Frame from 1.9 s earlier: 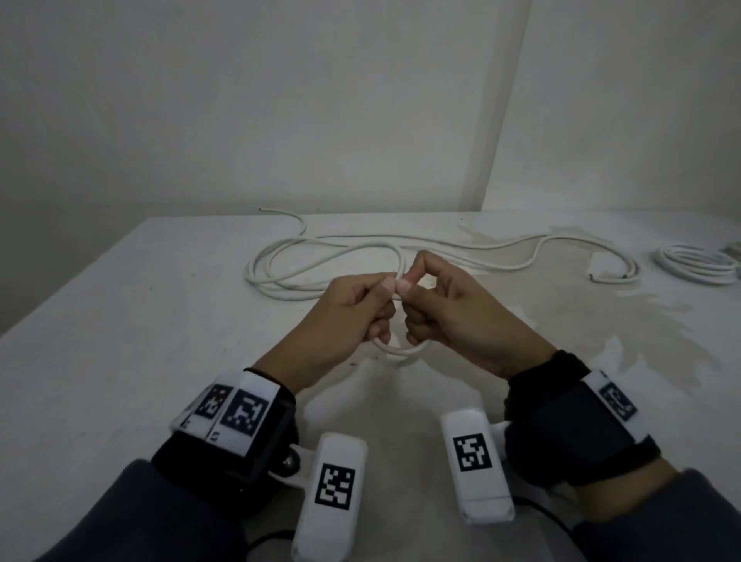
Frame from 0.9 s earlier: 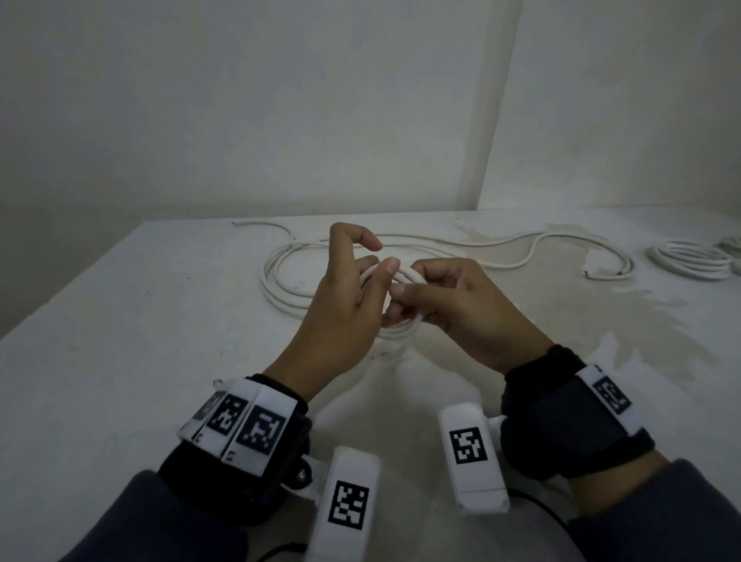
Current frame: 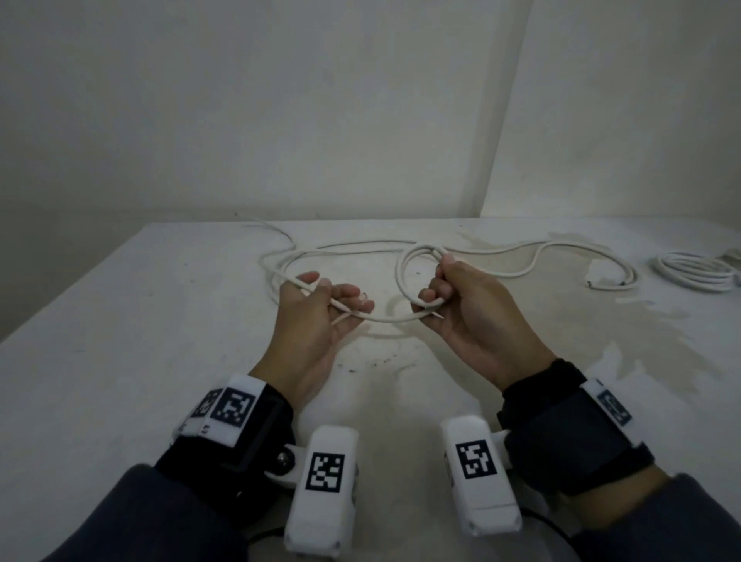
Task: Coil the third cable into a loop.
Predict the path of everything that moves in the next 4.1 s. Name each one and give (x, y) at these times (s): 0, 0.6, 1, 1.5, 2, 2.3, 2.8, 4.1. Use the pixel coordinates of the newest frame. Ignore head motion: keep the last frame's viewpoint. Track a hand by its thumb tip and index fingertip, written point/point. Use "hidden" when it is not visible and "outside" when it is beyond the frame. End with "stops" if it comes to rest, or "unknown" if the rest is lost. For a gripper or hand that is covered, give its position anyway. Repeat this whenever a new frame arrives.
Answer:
white cable (shorter): (388, 319) (360, 329) (385, 320) (396, 369) (388, 359) (395, 318) (381, 298) (400, 261)
left hand: (323, 279)/(322, 270) (349, 254)/(365, 235) (386, 287)/(407, 266) (399, 292)/(415, 305) (396, 288)/(417, 289) (390, 276)/(393, 275) (348, 244)/(364, 260) (409, 304)/(420, 337)
right hand: (441, 257)/(440, 273) (397, 291)/(409, 317) (380, 322)/(372, 342) (386, 313)/(403, 274) (388, 326)/(388, 287) (409, 283)/(406, 285) (401, 290)/(388, 269) (439, 248)/(418, 247)

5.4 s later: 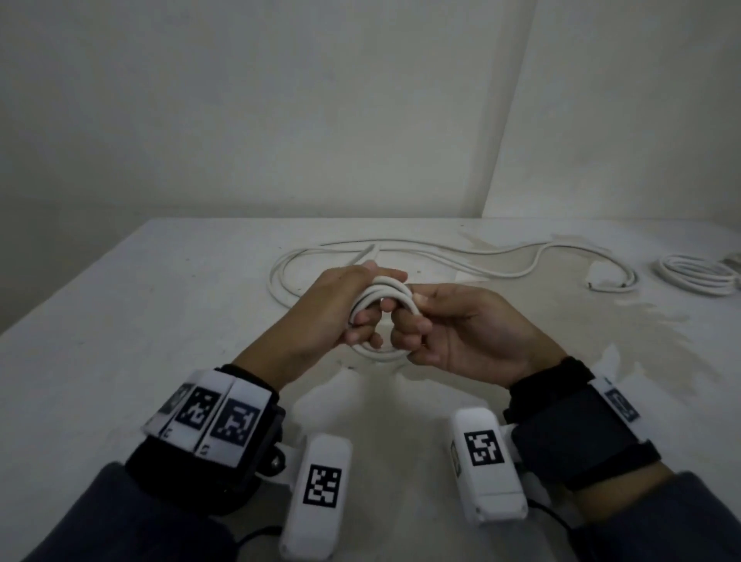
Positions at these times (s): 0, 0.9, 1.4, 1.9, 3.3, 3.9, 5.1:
white cable (shorter): (382, 304) (380, 310) (369, 320) (377, 297) (378, 306) (380, 302) (419, 267)
left hand: (373, 259)/(410, 282) (371, 270)/(405, 273) (363, 277)/(391, 283) (358, 239)/(375, 251) (361, 244)/(371, 266) (356, 240)/(362, 256) (366, 277)/(375, 276)
right hand: (408, 297)/(381, 306) (403, 298)/(377, 305) (406, 279)/(406, 285) (410, 274)/(400, 282) (402, 298)/(376, 294) (399, 285)/(364, 287) (433, 258)/(435, 277)

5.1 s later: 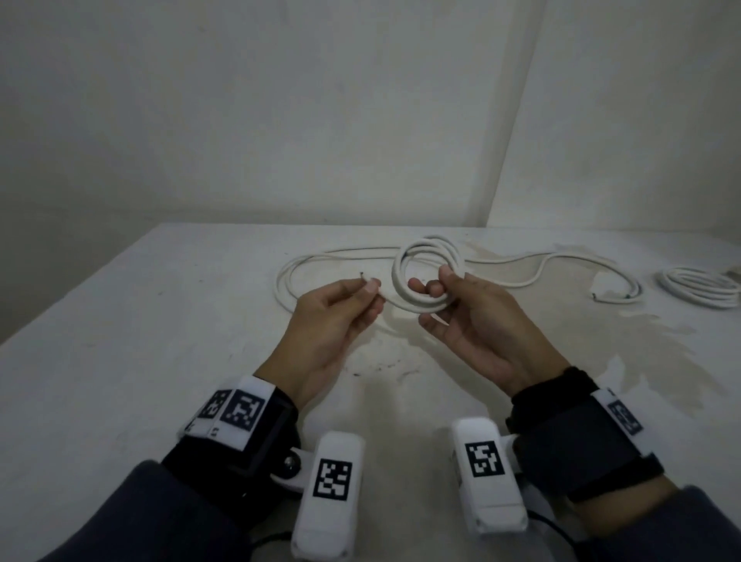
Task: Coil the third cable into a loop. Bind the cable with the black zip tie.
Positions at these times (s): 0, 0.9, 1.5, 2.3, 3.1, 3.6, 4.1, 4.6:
white cable (shorter): (426, 276) (410, 314) (407, 320) (407, 319) (389, 350) (513, 366) (573, 369) (437, 336)
black zip tie: hidden hidden hidden hidden hidden outside outside (573, 275)
left hand: (373, 284)/(382, 283) (404, 327)/(419, 327) (408, 308)/(407, 303) (389, 295)/(404, 284) (383, 300)/(395, 298) (509, 313)/(520, 314) (571, 320)/(583, 321) (431, 288)/(437, 287)
right hand: (439, 268)/(442, 286) (415, 302)/(413, 307) (418, 298)/(410, 278) (413, 301)/(404, 280) (398, 341)/(410, 326) (538, 349)/(537, 346) outside (505, 287)/(507, 273)

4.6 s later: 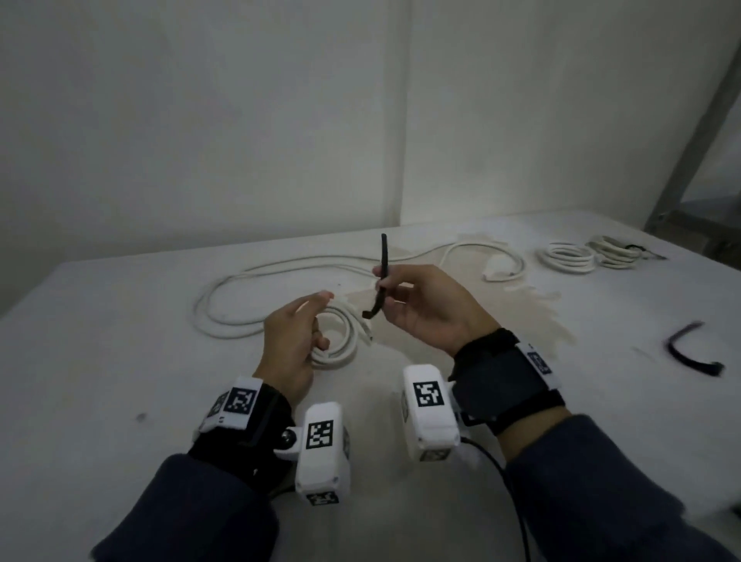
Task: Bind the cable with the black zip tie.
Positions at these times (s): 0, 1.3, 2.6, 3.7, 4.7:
white cable (shorter): (337, 336) (329, 319) (327, 327) stops
black zip tie: (383, 278) (335, 268) (304, 272) (302, 286) (305, 283)
left hand: (326, 294)/(332, 292) (306, 299)/(317, 285) (310, 284)/(325, 281) (316, 279)/(333, 293) (322, 281)/(335, 272)
right hand: (381, 286)/(377, 274) (337, 292)/(327, 284) (325, 269)/(316, 243) (321, 278)/(311, 264) (326, 276)/(316, 272)

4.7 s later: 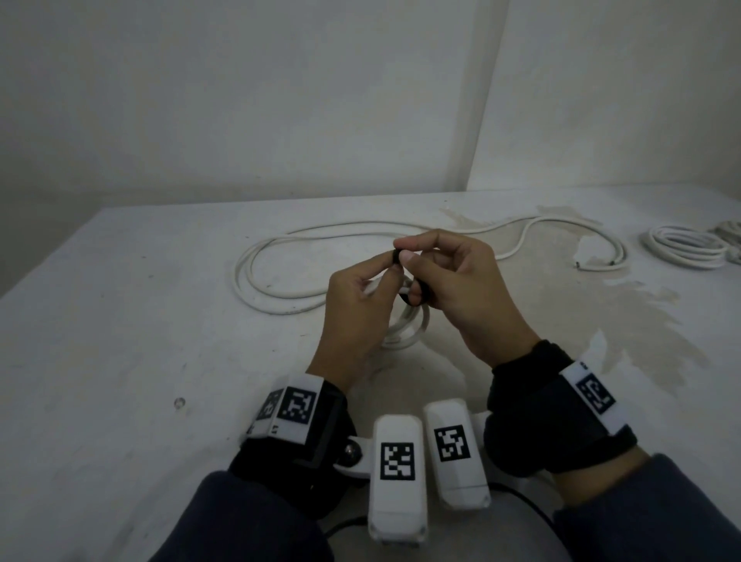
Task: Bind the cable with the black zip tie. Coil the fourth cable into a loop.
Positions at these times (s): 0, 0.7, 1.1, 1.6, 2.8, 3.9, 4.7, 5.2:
white cable (shorter): (403, 321) (419, 340) (414, 350) (413, 346) (418, 338) (704, 291) (655, 277) (696, 265)
black zip tie: (410, 276) (417, 292) (420, 297) (432, 280) (447, 271) outside outside (731, 265)
long white cable: (399, 224) (399, 224) (399, 224) (399, 224) (399, 224) (411, 240) (455, 230) (540, 191)
left hand: (399, 260)/(420, 251) (411, 274)/(437, 285) (414, 279)/(437, 308) (421, 277)/(418, 303) (451, 288)/(431, 307) (602, 274)/(595, 257) (593, 212)/(601, 209) (517, 163)/(527, 234)
right hand: (405, 254)/(394, 249) (421, 251)/(414, 261) (542, 231)/(544, 231) (434, 264)/(436, 271) (453, 252)/(455, 260) outside (706, 223)/(714, 250) (680, 299)/(668, 274)

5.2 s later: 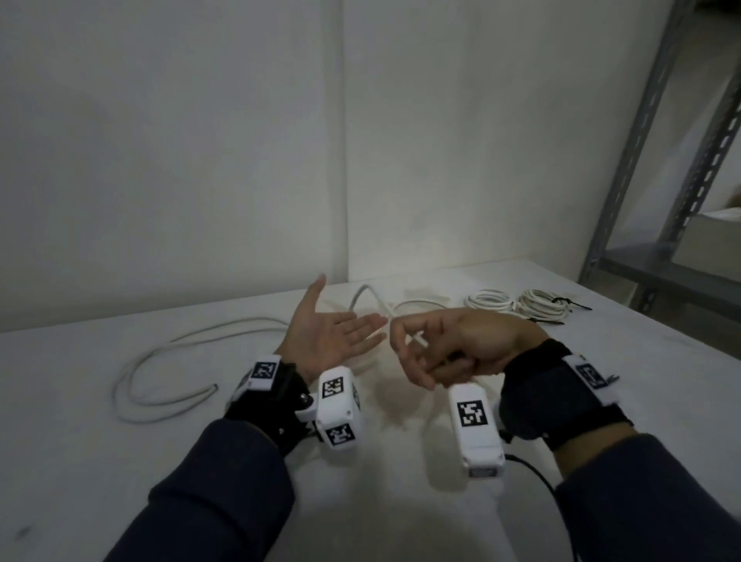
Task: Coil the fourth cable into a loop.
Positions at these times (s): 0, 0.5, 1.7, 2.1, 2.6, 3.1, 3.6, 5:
long white cable: (368, 287) (279, 323) (211, 469) (169, 400) (144, 382) (160, 396) (127, 397) (144, 388)
left hand: (332, 275)/(365, 320) (256, 299)/(247, 268) (88, 298)/(48, 308) (201, 395)/(226, 420) (188, 391)/(194, 398) (225, 439)/(226, 430) (191, 399)/(199, 395) (172, 397)/(188, 383)
right hand: (419, 366)/(400, 351) (426, 367)/(396, 360) (314, 353)/(316, 324) (294, 358)/(303, 329) (218, 392)/(223, 395) (218, 418)/(217, 388) (192, 424)/(198, 354) (241, 357)/(219, 376)

